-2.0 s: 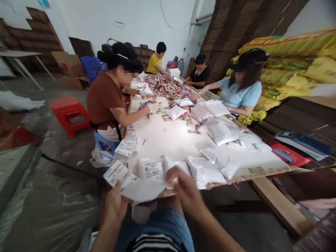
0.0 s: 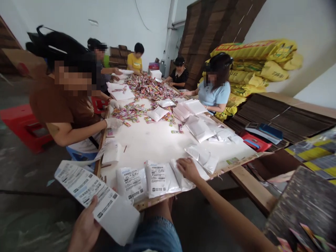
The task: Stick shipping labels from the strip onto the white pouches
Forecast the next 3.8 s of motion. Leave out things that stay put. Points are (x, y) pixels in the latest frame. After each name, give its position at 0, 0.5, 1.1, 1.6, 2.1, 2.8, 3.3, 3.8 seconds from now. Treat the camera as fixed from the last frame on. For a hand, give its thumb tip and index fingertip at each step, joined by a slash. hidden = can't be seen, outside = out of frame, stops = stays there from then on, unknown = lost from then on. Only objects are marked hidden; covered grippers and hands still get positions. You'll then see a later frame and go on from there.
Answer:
strip of shipping labels: (97, 198) (96, 197) (95, 196) (97, 205) (105, 203) (83, 224) (87, 210) (103, 206)
white pouch: (198, 154) (199, 154) (150, 165) (124, 202) (133, 189) (128, 197) (131, 193) (131, 193)
shipping label: hidden hidden hidden hidden (104, 236) (130, 195) (132, 191) (132, 191)
right hand: (179, 164)/(178, 159) (200, 153)/(209, 153) (153, 159)/(152, 164) (123, 190)/(114, 189) (117, 216)/(110, 218) (131, 186)/(128, 173) (159, 149)/(168, 146) unknown

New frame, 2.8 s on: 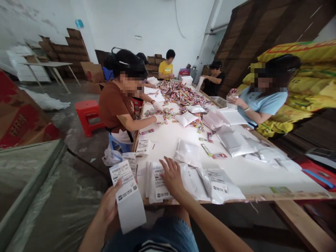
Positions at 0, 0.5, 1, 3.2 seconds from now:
strip of shipping labels: (127, 190) (129, 182) (140, 183) (148, 175)
white pouch: (160, 182) (167, 178) stops
white pouch: (188, 153) (189, 150) hidden (196, 180)
left hand: (127, 179)/(132, 178) (131, 183)/(132, 178) (143, 183)/(140, 177) (152, 183)/(151, 182)
right hand: (161, 175)/(159, 163) (189, 149)/(197, 149) unknown

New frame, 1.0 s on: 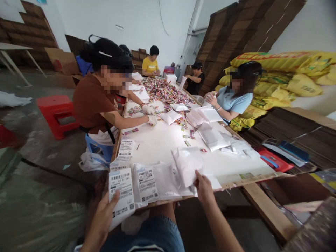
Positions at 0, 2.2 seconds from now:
strip of shipping labels: (121, 192) (131, 181)
left hand: (124, 191)/(122, 184) (136, 189)/(134, 188)

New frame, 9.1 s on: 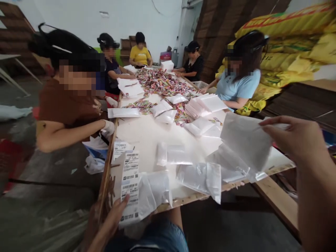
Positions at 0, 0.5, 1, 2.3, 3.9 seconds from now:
strip of shipping labels: (130, 190) (118, 190) (154, 189) (81, 212) (103, 203)
white pouch: (245, 142) (164, 182) (173, 185) (173, 185) (168, 185)
white pouch: (200, 179) (200, 179) (214, 166) (200, 183) (200, 183)
shipping label: hidden hidden hidden (135, 199) (125, 205)
left hand: (130, 194)/(132, 193) (120, 197)/(123, 194) (156, 187)/(159, 187) (74, 214)/(79, 203) (107, 215)/(111, 204)
right hand: (267, 126)/(264, 125) (170, 168)/(175, 163) (238, 164)/(230, 158) (139, 181)/(138, 184) (172, 183)/(172, 173)

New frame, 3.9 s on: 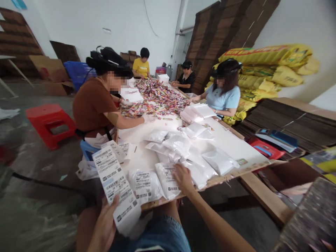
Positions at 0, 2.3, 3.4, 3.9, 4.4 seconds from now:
strip of shipping labels: (117, 188) (122, 200) (118, 194) (122, 192) (126, 189)
white pouch: hidden (162, 180) (151, 184) (155, 182) (155, 182)
white pouch: (177, 143) (177, 143) (177, 143) (169, 135) hidden
right hand: (174, 173)/(175, 165) (148, 206)/(142, 196) (145, 201)/(146, 172) (169, 139)/(173, 144) unknown

